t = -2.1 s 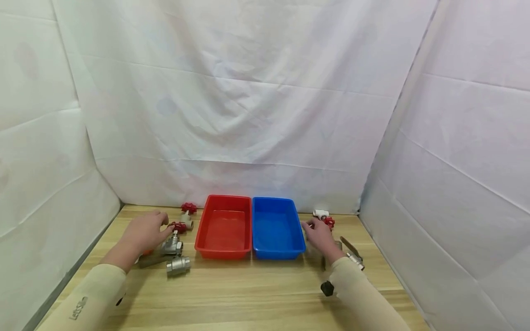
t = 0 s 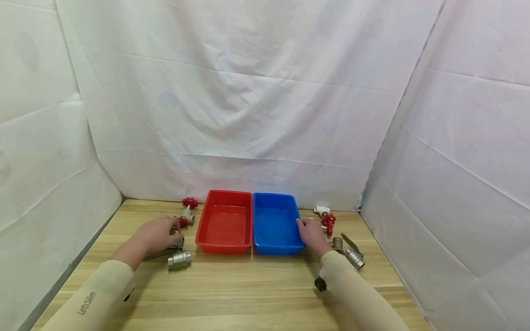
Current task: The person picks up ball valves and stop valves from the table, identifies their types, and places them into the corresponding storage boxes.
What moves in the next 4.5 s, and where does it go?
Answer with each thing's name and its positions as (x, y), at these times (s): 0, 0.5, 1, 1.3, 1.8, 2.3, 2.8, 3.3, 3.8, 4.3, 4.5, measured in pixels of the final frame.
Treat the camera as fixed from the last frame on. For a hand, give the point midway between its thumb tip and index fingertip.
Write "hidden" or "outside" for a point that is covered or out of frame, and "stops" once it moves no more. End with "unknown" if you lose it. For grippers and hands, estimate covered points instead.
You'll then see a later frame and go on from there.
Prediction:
silver stop valve with red handwheel: (177, 238) (177, 235) (177, 235) (178, 235) (178, 235) (178, 234) (177, 233) (178, 231) (177, 226) (180, 220) (182, 218)
left hand: (177, 236) (183, 243) (183, 245) (183, 245) (183, 244) (182, 244) (181, 244) (181, 243) (180, 238) (185, 232) (187, 229)

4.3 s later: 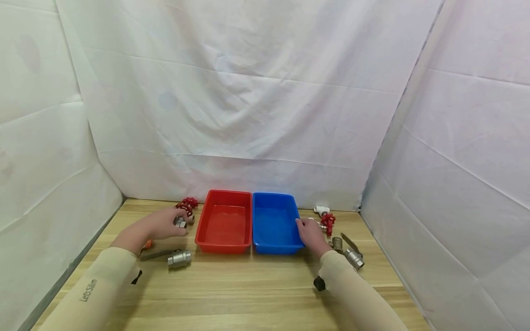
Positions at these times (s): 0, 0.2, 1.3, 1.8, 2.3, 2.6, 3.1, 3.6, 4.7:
silver stop valve with red handwheel: (180, 220) (182, 218) (193, 207) (199, 203) (206, 199) (211, 194) (219, 191) (224, 189) (226, 187)
left hand: (184, 231) (187, 229) (198, 219) (205, 214) (212, 210) (216, 206) (225, 202) (230, 200) (233, 199)

